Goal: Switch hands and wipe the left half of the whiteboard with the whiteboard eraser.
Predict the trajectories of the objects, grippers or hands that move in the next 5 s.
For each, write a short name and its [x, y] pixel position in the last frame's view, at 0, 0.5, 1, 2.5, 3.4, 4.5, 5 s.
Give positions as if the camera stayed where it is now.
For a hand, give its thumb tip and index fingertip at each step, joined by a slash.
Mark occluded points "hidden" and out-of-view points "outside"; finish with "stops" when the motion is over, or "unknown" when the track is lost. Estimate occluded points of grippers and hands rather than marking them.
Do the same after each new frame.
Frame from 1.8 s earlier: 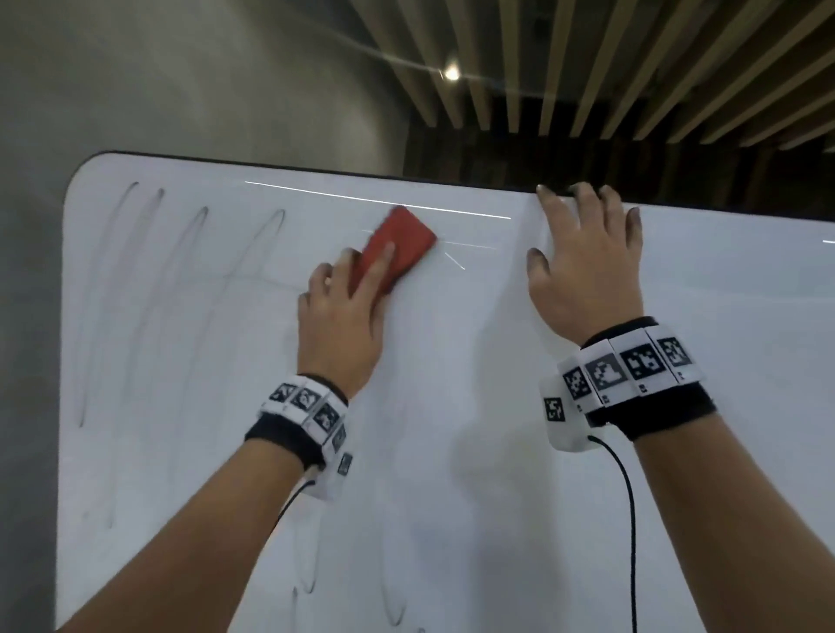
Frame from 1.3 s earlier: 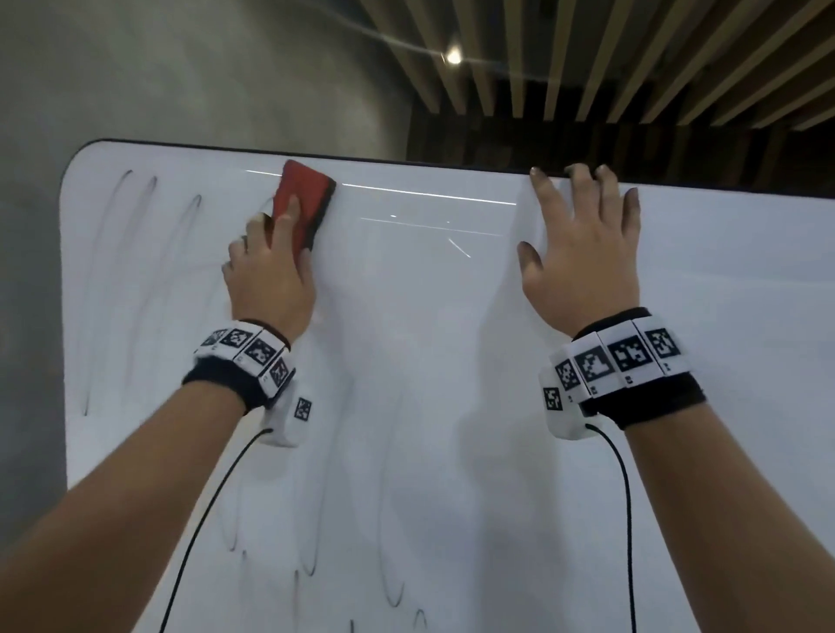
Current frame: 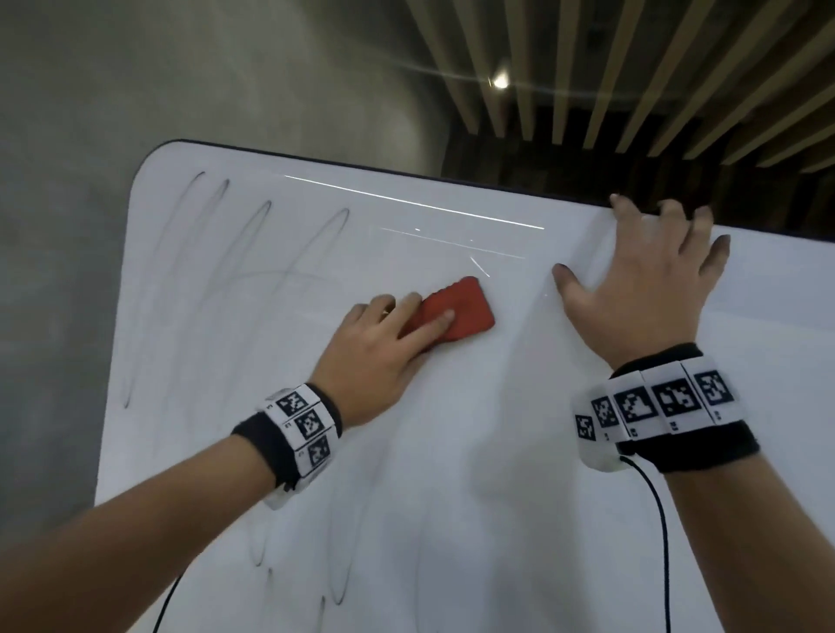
red whiteboard eraser: [450, 315] [391, 256] [352, 260] [166, 280] [155, 311] [374, 394] [315, 399]
left hand: [426, 347]/[442, 311] [376, 295]/[380, 253] [339, 298]/[340, 258] [191, 297]/[159, 275] [181, 328]/[142, 317] [374, 430]/[368, 388] [325, 431]/[305, 392]
right hand: [562, 266]/[622, 201] [475, 259]/[518, 190] [474, 253]/[520, 192] [390, 244]/[435, 175] [397, 255]/[436, 182] [405, 265]/[438, 188] [413, 275]/[438, 196]

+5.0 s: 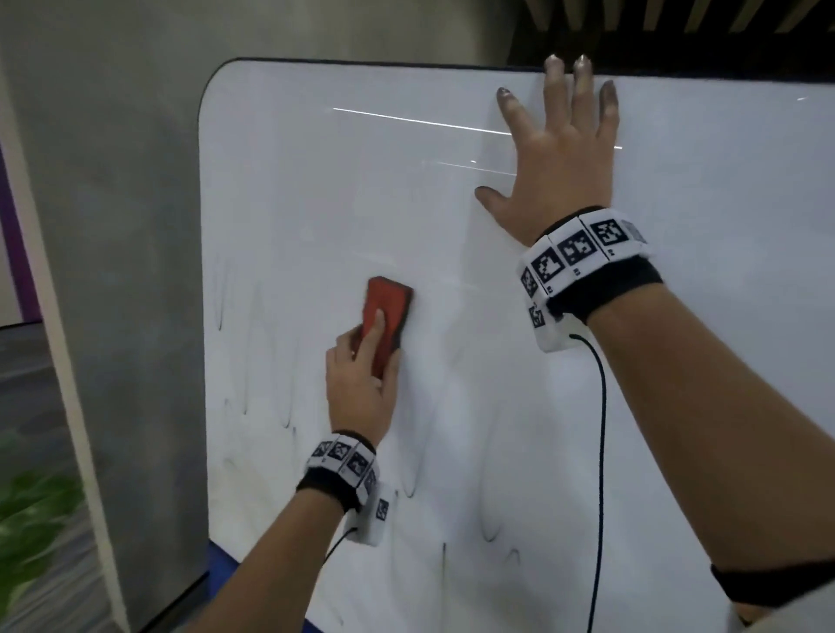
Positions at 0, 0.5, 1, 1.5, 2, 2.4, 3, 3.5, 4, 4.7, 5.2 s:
red whiteboard eraser: [385, 321] [361, 367] [371, 434] [378, 495] [415, 448] [437, 450] [377, 400] [295, 364] [282, 334] [260, 274] [200, 271]
left hand: [395, 351]/[375, 313] [389, 374]/[351, 361] [395, 437]/[357, 428] [398, 492]/[361, 487] [442, 450]/[399, 439] [464, 464]/[418, 440] [400, 420]/[368, 388] [314, 373]/[282, 360] [304, 340]/[271, 327] [275, 290]/[248, 265] [225, 279]/[197, 265]
right hand: [483, 188]/[514, 90] [544, 314]/[564, 246] [549, 336]/[565, 274] [557, 365]/[565, 305] [565, 385]/[565, 323] [610, 385]/[576, 335] [540, 357]/[544, 305] [436, 314]/[447, 257] [400, 289]/[413, 219] [381, 287]/[402, 214] [377, 289]/[396, 217]

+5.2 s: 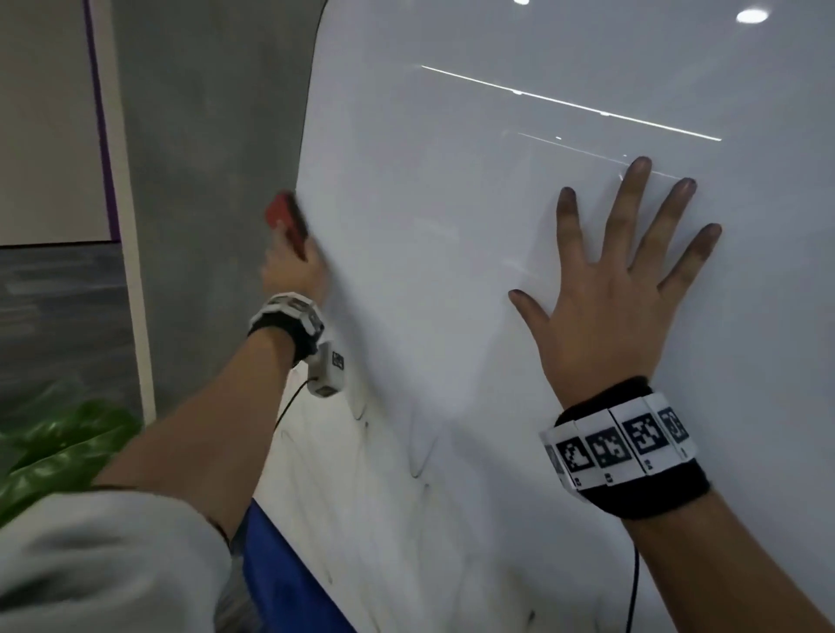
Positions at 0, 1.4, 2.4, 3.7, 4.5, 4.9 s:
red whiteboard eraser: [288, 224] [296, 400] [342, 404] [616, 527] outside outside
left hand: [315, 238]/[285, 216] [305, 395]/[290, 403] [353, 405]/[326, 404] [648, 564]/[581, 497] outside/[520, 615] outside
right hand: [520, 289]/[581, 192] [508, 299]/[548, 220] [538, 359]/[551, 268] [758, 551]/[807, 446] outside outside

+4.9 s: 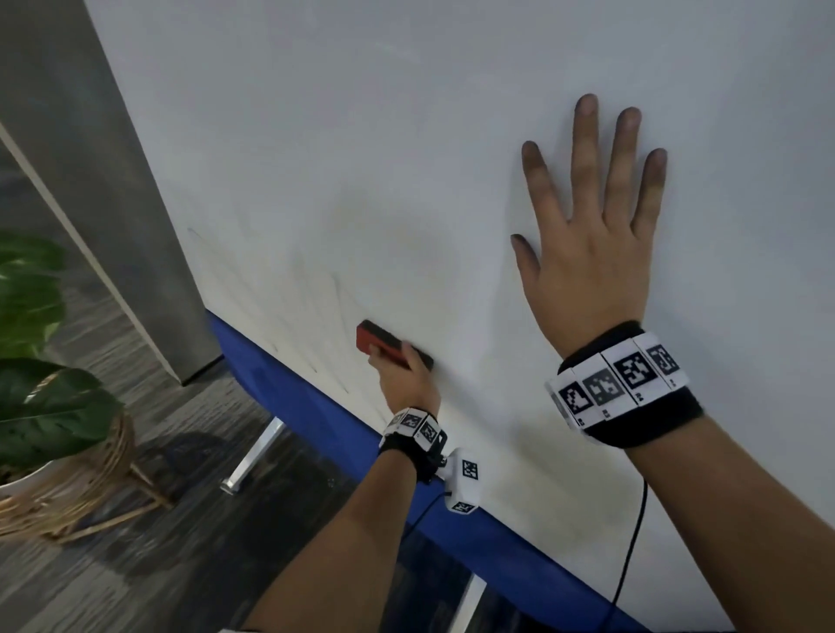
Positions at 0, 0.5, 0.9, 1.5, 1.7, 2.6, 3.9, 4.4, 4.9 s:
red whiteboard eraser: [391, 347] [407, 399] [388, 423] [375, 405] [383, 353] [344, 332] [325, 262] [298, 293] [322, 378]
left hand: [404, 342]/[375, 343] [416, 398]/[392, 397] [388, 418]/[375, 426] [376, 396]/[360, 404] [391, 357]/[366, 353] [359, 332]/[330, 323] [342, 274]/[311, 251] [314, 300]/[287, 287] [319, 368]/[307, 379]
right hand: [530, 227]/[547, 138] [514, 266]/[521, 195] [513, 282]/[506, 224] [494, 288]/[488, 232] [483, 297]/[453, 248] [424, 317]/[406, 261] [380, 279]/[364, 208] [373, 276]/[357, 206] [364, 276]/[353, 210]

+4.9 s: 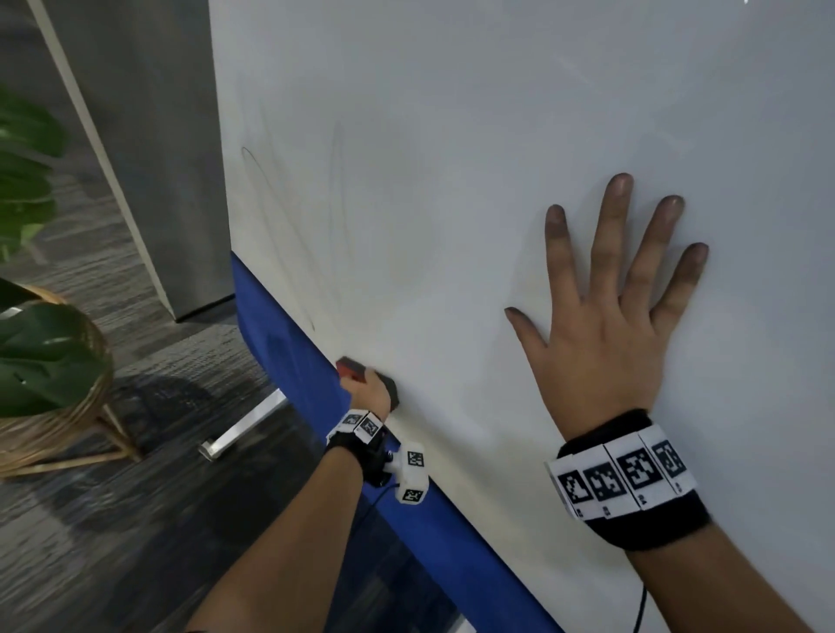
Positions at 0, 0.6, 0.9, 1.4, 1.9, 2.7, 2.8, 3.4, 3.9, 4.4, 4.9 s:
red whiteboard eraser: [365, 380] [368, 264] [308, 165] [237, 100] [340, 173] [258, 190] [274, 261] [277, 163] [312, 312] [330, 330] [276, 121]
left hand: [366, 368]/[345, 375] [387, 275]/[352, 247] [325, 175]/[289, 151] [253, 108]/[221, 88] [360, 199]/[333, 153] [268, 185]/[246, 180] [280, 254]/[266, 257] [292, 163]/[266, 153] [315, 302]/[301, 307] [341, 329]/[321, 324] [292, 128]/[260, 115]
right hand: [522, 300]/[571, 203] [516, 280]/[511, 204] [479, 200]/[481, 63] [428, 173]/[437, 31] [411, 167]/[424, 23] [395, 169]/[399, 30] [394, 173]/[396, 35] [388, 170]/[390, 36] [393, 170]/[393, 43] [391, 170]/[391, 55] [408, 169]/[392, 69]

